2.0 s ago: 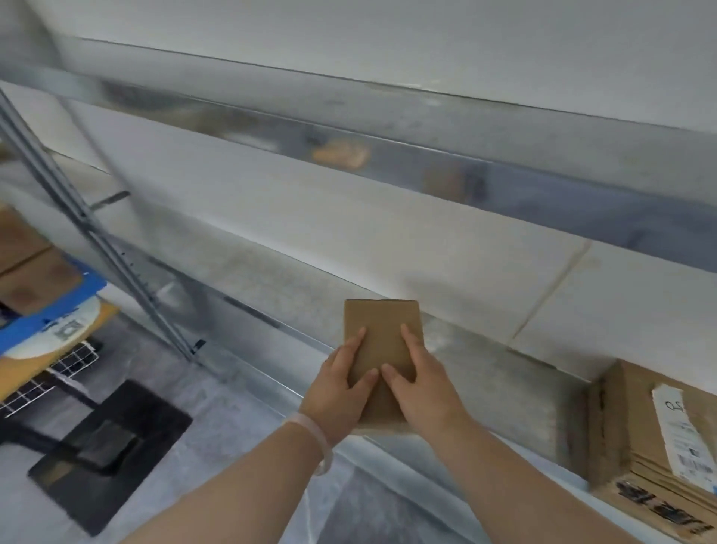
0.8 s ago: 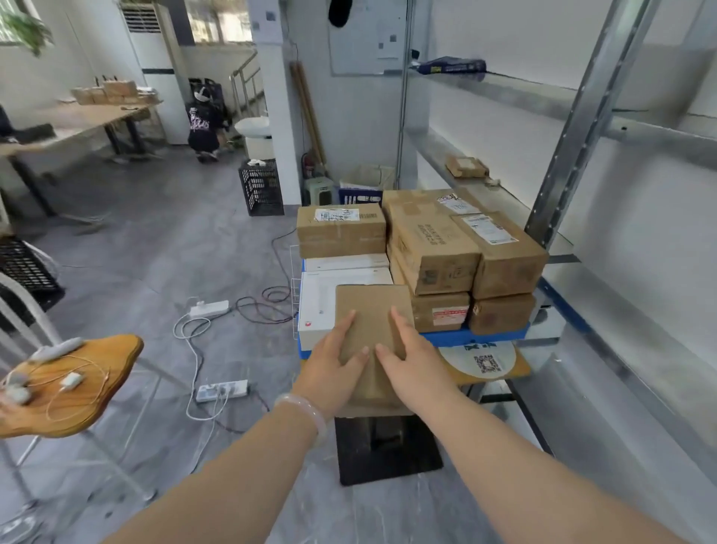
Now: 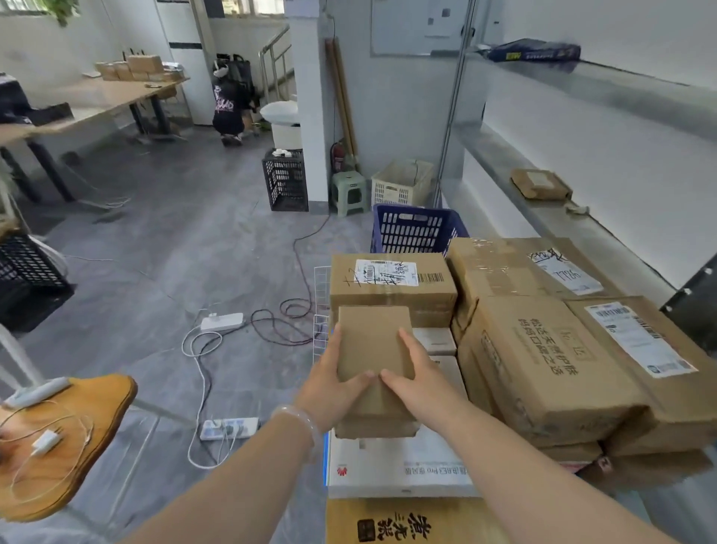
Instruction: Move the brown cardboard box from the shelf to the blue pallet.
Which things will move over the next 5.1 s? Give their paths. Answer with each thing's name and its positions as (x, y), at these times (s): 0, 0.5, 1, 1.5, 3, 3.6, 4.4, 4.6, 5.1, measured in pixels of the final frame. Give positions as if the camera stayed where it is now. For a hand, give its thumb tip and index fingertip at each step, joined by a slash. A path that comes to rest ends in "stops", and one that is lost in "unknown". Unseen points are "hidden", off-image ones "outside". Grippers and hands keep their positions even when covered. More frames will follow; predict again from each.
plain brown cardboard box: (375, 367) (360, 348) (360, 344) (360, 343) (416, 343) (431, 338) (433, 340) (435, 339) (439, 339)
left hand: (374, 367)/(339, 320) (357, 355)/(329, 317) (355, 350)/(327, 314) (353, 349)/(326, 314) (415, 352)/(380, 311) (429, 348)/(399, 309) (424, 352)/(402, 312) (431, 358)/(408, 316) (436, 361)/(409, 316)
right hand: (382, 365)/(401, 323) (367, 353)/(388, 317) (365, 350)/(393, 311) (366, 349)/(395, 311) (420, 345)/(423, 317) (431, 338)/(430, 312) stops

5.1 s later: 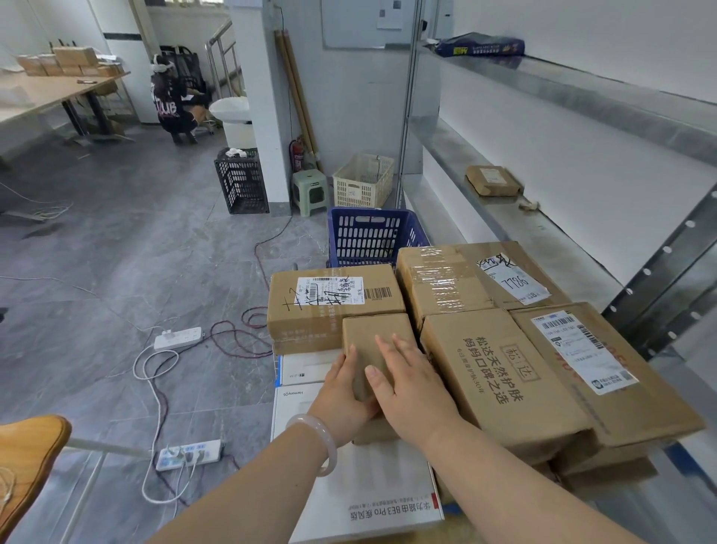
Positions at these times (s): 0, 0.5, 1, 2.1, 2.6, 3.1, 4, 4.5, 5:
plain brown cardboard box: (380, 372) (354, 378) (315, 380) (313, 380) (314, 381) (306, 364) stops
left hand: (381, 392)/(353, 341) (341, 407)/(321, 358) (296, 416)/(279, 365) (304, 402)/(277, 359) (304, 387)/(276, 343) (377, 417)/(361, 346) unknown
right hand: (370, 365)/(377, 333) (337, 387)/(344, 360) (296, 393)/(304, 363) (314, 396)/(326, 351) (324, 390)/(335, 341) (374, 455)/(397, 378) unknown

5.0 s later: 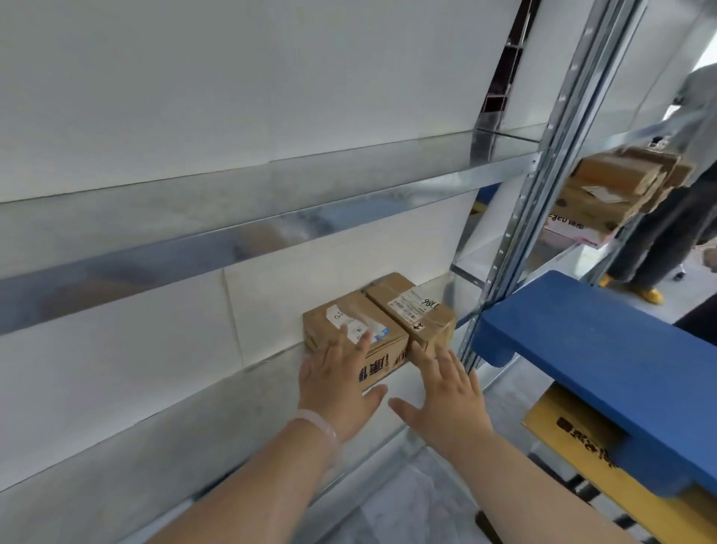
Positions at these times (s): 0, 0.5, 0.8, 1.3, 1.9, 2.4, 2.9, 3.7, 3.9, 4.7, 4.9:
taped cardboard box with label marked 986: (411, 313) (411, 313) (411, 313) (418, 307) (433, 280) (373, 318) hidden hidden hidden hidden hidden
left hand: (385, 378)/(367, 321) (426, 327)/(408, 296) (425, 312)/(401, 292) (429, 305)/(402, 290) (443, 287)/(422, 264) (383, 332)/(347, 299) unknown
right hand: (389, 391)/(418, 335) (428, 315)/(432, 285) (426, 302)/(423, 279) (427, 301)/(421, 282) (443, 280)/(440, 256) (386, 318)/(380, 272) outside unknown

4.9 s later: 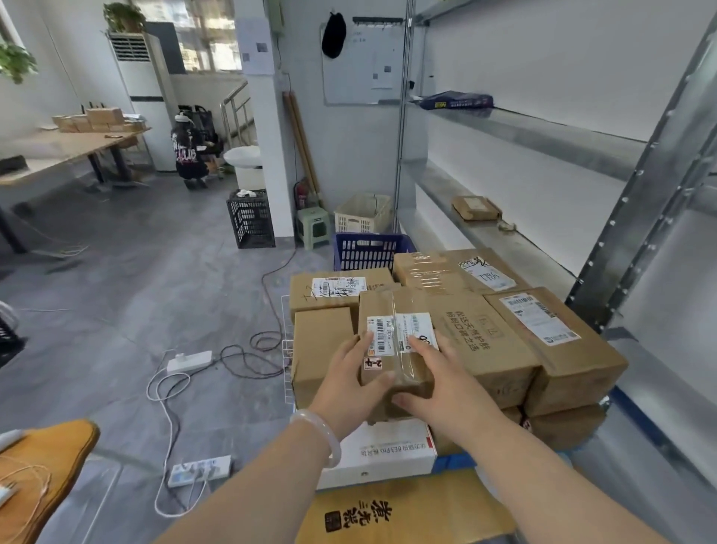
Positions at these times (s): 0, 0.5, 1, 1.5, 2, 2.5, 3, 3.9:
taped cardboard box with label marked 986: (395, 349) (386, 341) (386, 356) (386, 354) (387, 355) (386, 352) (380, 346) (380, 346)
left hand: (390, 369)/(369, 328) (396, 364)/(365, 326) (383, 375)/(367, 336) (375, 384)/(370, 342) (360, 380)/(347, 344) (357, 375)/(348, 342) (357, 375)/(347, 342) (466, 332)/(454, 271)
right hand: (391, 395)/(407, 330) (391, 376)/(395, 319) (396, 370)/(386, 329) (397, 374)/(379, 345) (385, 385)/(364, 350) (385, 379)/(363, 347) (379, 381)/(362, 345) (465, 354)/(496, 287)

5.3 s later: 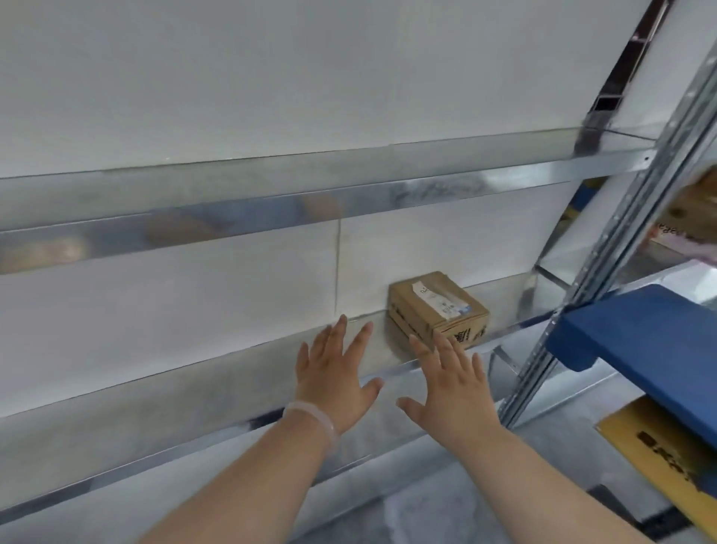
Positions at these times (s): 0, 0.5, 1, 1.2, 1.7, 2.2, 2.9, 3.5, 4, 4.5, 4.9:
printed cardboard box with torn label marked 0.5: (438, 314) (438, 314) (438, 311) (437, 311) (329, 359) outside hidden hidden hidden hidden hidden
left hand: (382, 370)/(367, 315) (420, 335)/(409, 299) (437, 310)/(414, 291) (436, 315)/(413, 291) (334, 372)/(297, 341) outside unknown
right hand: (395, 389)/(416, 328) (434, 326)/(451, 297) (451, 303)/(451, 279) (449, 306)/(444, 280) (342, 353)/(330, 311) outside unknown

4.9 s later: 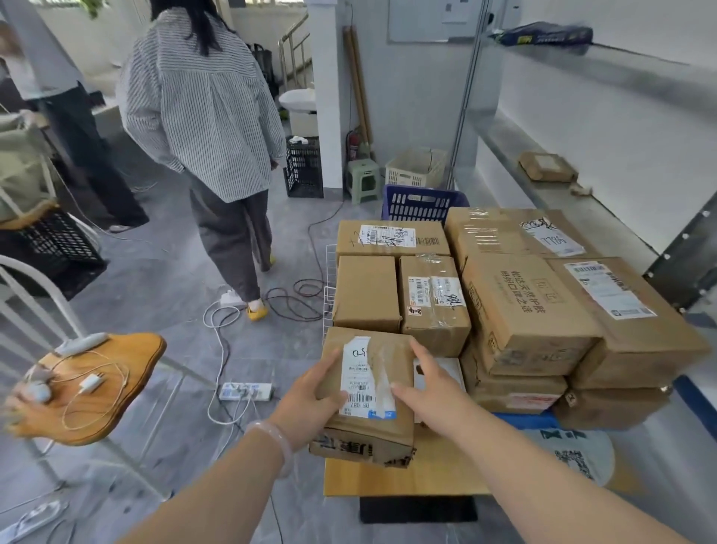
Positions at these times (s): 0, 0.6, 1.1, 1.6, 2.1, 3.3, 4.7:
printed cardboard box with torn label marked 0.5: (366, 394) (370, 402) (368, 397) (367, 395) (367, 388) (357, 372) (357, 370)
left hand: (345, 390)/(343, 347) (348, 392)/(350, 347) (345, 389)/(306, 345) (352, 395)/(319, 347) (353, 430)/(338, 353) (355, 400)/(330, 344) (405, 358)/(392, 304)
right hand: (391, 380)/(412, 334) (413, 379)/(426, 365) (420, 395)/(429, 384) (380, 436)/(401, 351) (390, 429)/(400, 352) (384, 413)/(386, 343) (419, 340)/(416, 304)

